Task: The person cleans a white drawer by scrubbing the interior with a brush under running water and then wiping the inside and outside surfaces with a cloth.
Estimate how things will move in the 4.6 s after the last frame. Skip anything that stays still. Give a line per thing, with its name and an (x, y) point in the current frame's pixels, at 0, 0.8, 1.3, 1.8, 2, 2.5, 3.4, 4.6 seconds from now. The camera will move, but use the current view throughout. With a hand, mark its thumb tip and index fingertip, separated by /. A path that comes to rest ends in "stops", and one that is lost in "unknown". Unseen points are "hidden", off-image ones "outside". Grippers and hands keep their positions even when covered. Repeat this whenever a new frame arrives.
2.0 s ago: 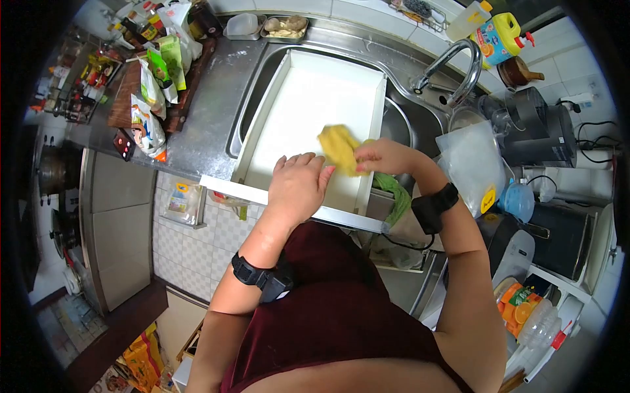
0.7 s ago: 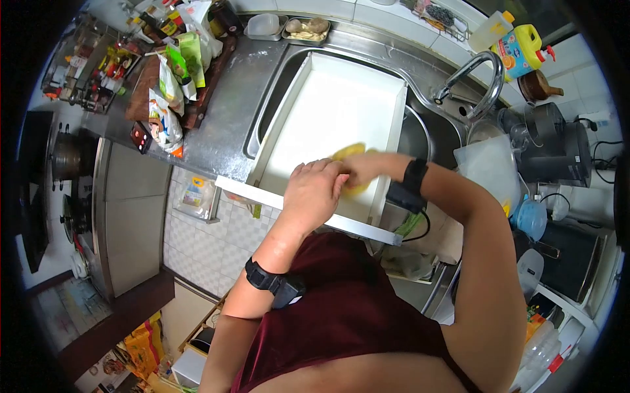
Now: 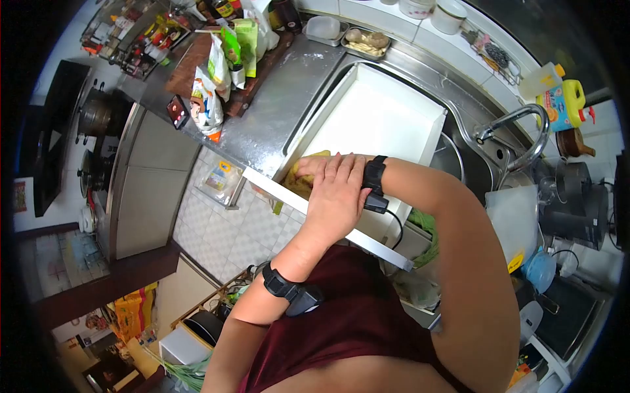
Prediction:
yellow cloth: (300, 175) (298, 144) (280, 159) (289, 150) (312, 114) (290, 162) (266, 180) (374, 192)
left hand: (366, 188)/(362, 158) (357, 183)/(348, 146) (363, 179)/(347, 144) (356, 176)/(338, 143) (356, 176)/(338, 143) (359, 174)/(341, 144) (344, 180)/(325, 143) (368, 182)/(350, 152)
right hand: (307, 178)/(302, 175) (300, 153)/(289, 143) (284, 169)/(275, 164) (297, 150)/(285, 143) (317, 122)/(312, 114) (339, 196)/(330, 189) (304, 203)/(285, 188) (358, 190)/(350, 184)

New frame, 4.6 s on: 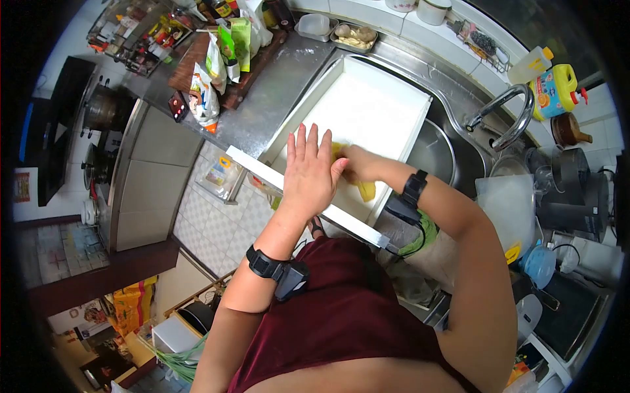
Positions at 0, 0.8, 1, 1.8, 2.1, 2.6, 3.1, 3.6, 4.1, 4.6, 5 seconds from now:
yellow cloth: (358, 177) (283, 165) (298, 162) (365, 149) (369, 139) (323, 130) (313, 144) (312, 126) (325, 103) (346, 82) (344, 81)
right hand: (342, 175)/(334, 168) (323, 190)/(314, 185) (343, 212)/(327, 212) (372, 162)/(359, 153) (368, 155)/(358, 146) (332, 140)/(317, 135) (327, 156)/(318, 150) (327, 145)/(309, 136) (334, 116)/(320, 107) (338, 96)/(336, 84) (336, 97)/(336, 83)

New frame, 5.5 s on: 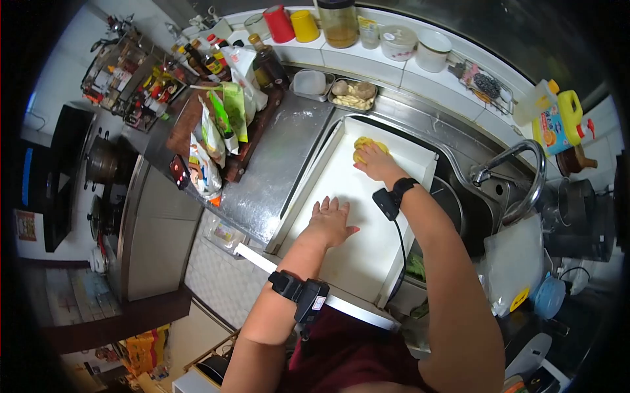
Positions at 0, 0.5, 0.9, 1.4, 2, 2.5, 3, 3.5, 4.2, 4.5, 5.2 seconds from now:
yellow cloth: (369, 149) (411, 177) (386, 230) (395, 176) (369, 241) (377, 197) (368, 167) (342, 163) (307, 233) (288, 211) (319, 168)
left hand: (357, 230)/(345, 202) (362, 232)/(352, 208) (366, 232)/(356, 207) (361, 226)/(356, 208) (359, 225)/(354, 206) (353, 213)/(344, 196) (361, 222)/(354, 201) (349, 206)/(340, 189) (349, 202)/(340, 190) (358, 194)/(341, 176) (367, 202)/(349, 182)
right hand: (355, 165)/(359, 150) (376, 184)/(401, 176) (354, 260)/(370, 230) (361, 199)/(377, 175) (370, 254)/(354, 247) (376, 216)/(379, 196) (356, 179)/(365, 162) (329, 183)/(331, 164) (322, 245)/(312, 236) (301, 234)/(283, 223) (327, 170)/(313, 162)

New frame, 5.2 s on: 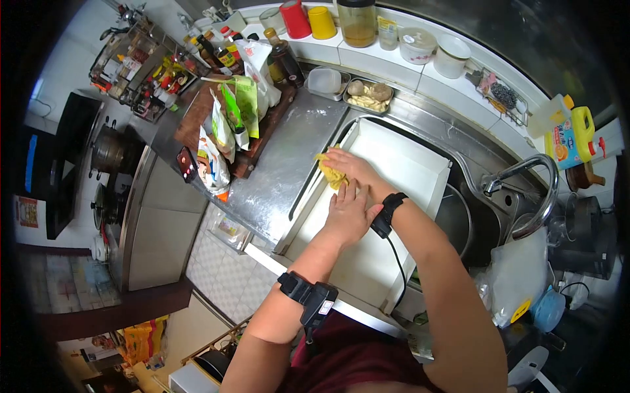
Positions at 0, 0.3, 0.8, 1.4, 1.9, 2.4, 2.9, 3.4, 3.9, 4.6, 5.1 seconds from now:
yellow cloth: (332, 169) (357, 134) (396, 141) (438, 167) (412, 247) (399, 271) (420, 168) (371, 288) (401, 163) (354, 261) (350, 167)
right hand: (340, 171)/(326, 162) (364, 134)/(357, 122) (404, 142)/(405, 138) (443, 175)/(442, 173) (423, 264)/(416, 264) (413, 257)/(401, 261) (421, 179)/(424, 170) (381, 284)/(377, 279) (395, 186)/(399, 162) (369, 264)/(360, 261) (348, 208)/(337, 194)

